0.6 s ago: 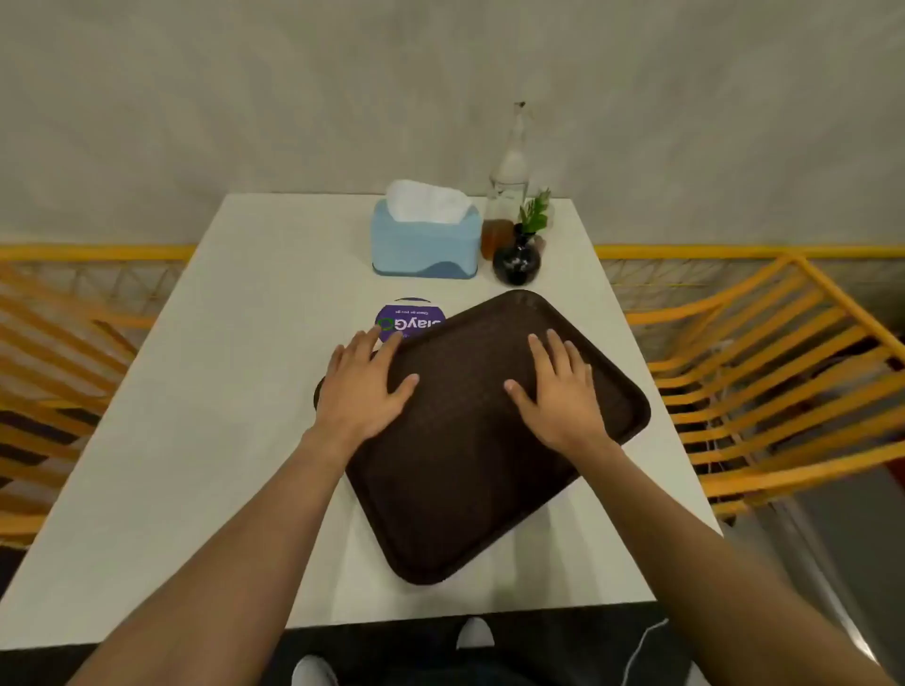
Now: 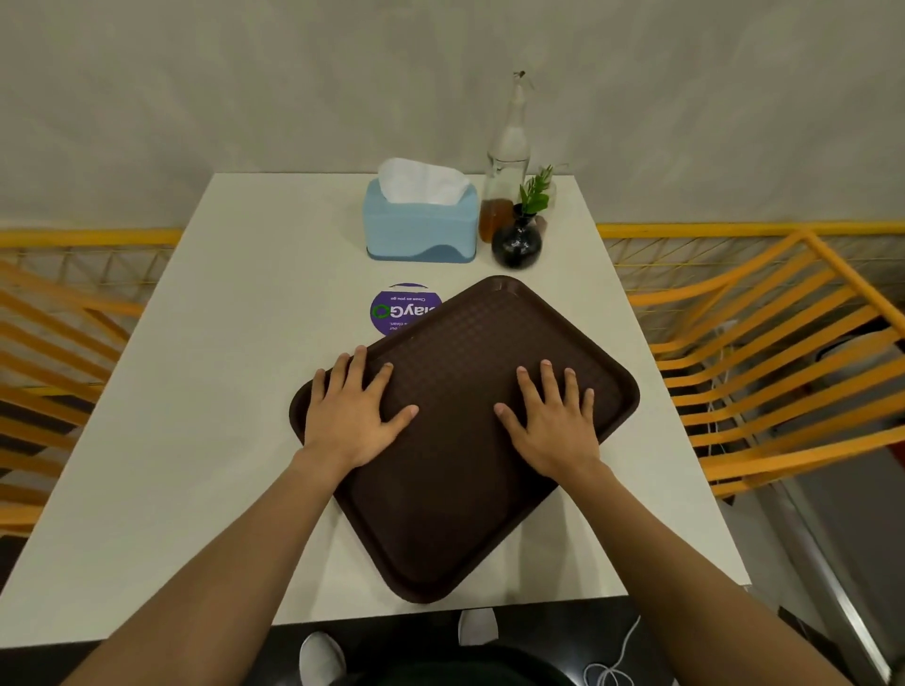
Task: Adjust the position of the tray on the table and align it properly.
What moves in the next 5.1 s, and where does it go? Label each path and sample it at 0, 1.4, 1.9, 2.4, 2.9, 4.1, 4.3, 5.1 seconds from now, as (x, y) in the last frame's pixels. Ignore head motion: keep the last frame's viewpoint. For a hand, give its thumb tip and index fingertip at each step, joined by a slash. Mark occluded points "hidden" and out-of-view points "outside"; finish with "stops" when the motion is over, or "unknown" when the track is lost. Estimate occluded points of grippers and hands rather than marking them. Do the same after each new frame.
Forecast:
dark brown plastic tray: (461, 427) (383, 436) (318, 431) (296, 410) (319, 395) (329, 406) (332, 406) (326, 385)
left hand: (414, 402)/(387, 361) (242, 433)/(241, 398) (191, 419)/(170, 379) (150, 402)/(126, 366) (127, 397)/(125, 355) (120, 415)/(112, 374) (123, 413)/(114, 372) (190, 347)/(172, 300)
right hand: (500, 402)/(523, 367) (466, 400)/(481, 377) (359, 408)/(402, 365) (303, 404)/(354, 359) (331, 385)/(359, 352) (315, 405)/(353, 365) (316, 404)/(354, 363) (366, 331)/(407, 304)

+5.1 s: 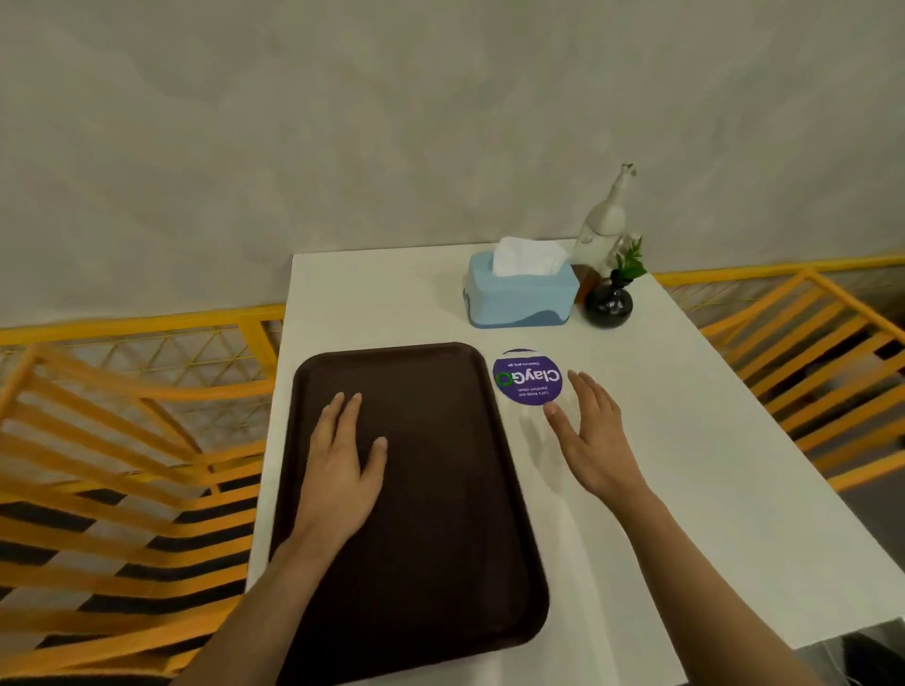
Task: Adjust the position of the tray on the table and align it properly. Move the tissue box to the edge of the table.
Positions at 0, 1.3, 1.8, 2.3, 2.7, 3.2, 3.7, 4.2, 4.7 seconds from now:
light blue tissue box: (522, 287) (511, 286) (444, 262) (363, 258) (341, 256) (340, 249) stops
left hand: (381, 435)/(353, 390) (506, 301)/(470, 278) (431, 279)/(396, 249) (341, 277)/(307, 246) (322, 270)/(295, 250) (323, 262)/(295, 241) (327, 263)/(292, 240) (330, 264)/(298, 242) (321, 264)/(302, 259)
right hand: (550, 403)/(569, 372) (547, 306)/(556, 285) (475, 281)/(494, 254) (391, 274)/(415, 248) (363, 264)/(382, 245) stops

